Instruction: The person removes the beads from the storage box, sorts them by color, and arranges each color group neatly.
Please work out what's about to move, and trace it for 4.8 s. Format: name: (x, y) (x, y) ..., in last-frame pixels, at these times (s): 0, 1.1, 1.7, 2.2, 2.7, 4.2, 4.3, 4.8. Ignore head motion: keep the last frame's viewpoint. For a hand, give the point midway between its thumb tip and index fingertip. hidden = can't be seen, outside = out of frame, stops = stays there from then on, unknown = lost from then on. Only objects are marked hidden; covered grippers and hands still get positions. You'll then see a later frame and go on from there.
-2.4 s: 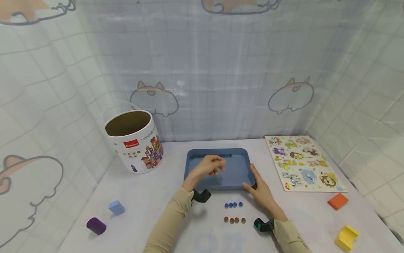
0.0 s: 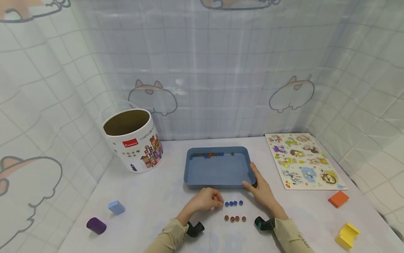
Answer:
reddish-brown bead: (232, 154) (232, 154) (232, 154) hidden hidden (221, 219) stops
left hand: (217, 207) (229, 162) (231, 154) (240, 160) (243, 163) (217, 223) (216, 224) (215, 203)

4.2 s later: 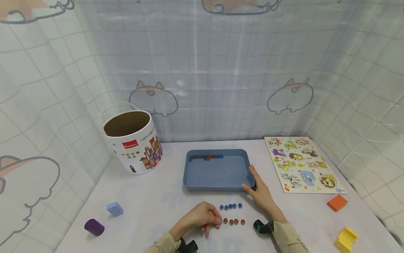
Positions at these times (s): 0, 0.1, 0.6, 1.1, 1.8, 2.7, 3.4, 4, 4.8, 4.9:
left hand: (216, 225) (215, 226) (214, 204) (217, 160) (216, 155) (218, 160) (217, 164) (212, 204) (215, 201) (215, 192)

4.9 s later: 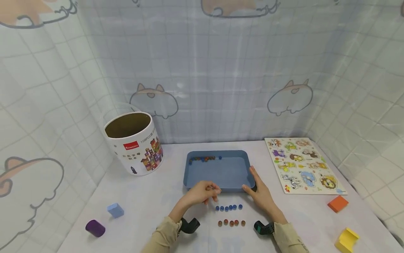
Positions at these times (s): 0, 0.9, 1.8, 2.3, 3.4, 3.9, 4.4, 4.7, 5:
blue bead: (220, 157) hidden hidden (217, 177) (213, 207) stops
left hand: (215, 193) (214, 155) (216, 161) (212, 177) (209, 210) (209, 179) (206, 154) (208, 154) (210, 160)

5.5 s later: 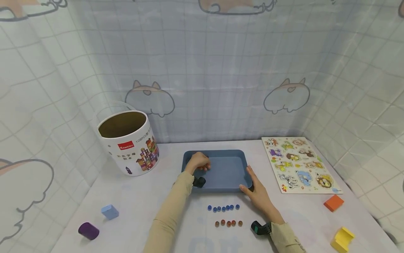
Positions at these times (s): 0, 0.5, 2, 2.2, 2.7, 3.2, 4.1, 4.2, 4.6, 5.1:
reddish-brown bead: hidden (210, 176) (210, 223) stops
reddish-brown bead: hidden hidden hidden hidden hidden hidden (204, 199) (204, 204) (203, 222) (204, 235)
left hand: (205, 165) (207, 179) (197, 157) (196, 158) (197, 159) (201, 164) (201, 201) (200, 206) (199, 225) (197, 223)

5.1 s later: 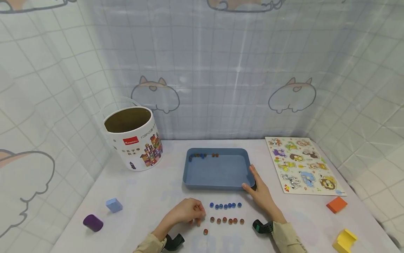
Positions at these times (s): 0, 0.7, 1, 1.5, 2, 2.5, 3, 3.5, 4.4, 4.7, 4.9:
reddish-brown bead: (206, 232) (205, 222) stops
left hand: (200, 220) (202, 225) (204, 223) (209, 164) (211, 152) (213, 156) (212, 160) (209, 158) (200, 223) (200, 222) (199, 200)

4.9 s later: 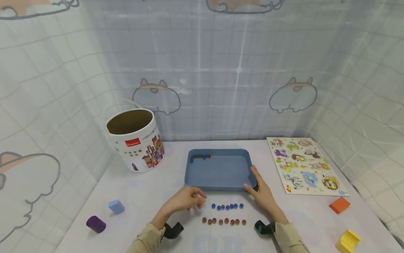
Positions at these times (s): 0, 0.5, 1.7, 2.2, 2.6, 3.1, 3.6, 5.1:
reddish-brown bead: hidden hidden hidden (208, 189) (198, 219) stops
left hand: (201, 201) (204, 156) (208, 158) (203, 189) (194, 222) (196, 217) (199, 160) (207, 158)

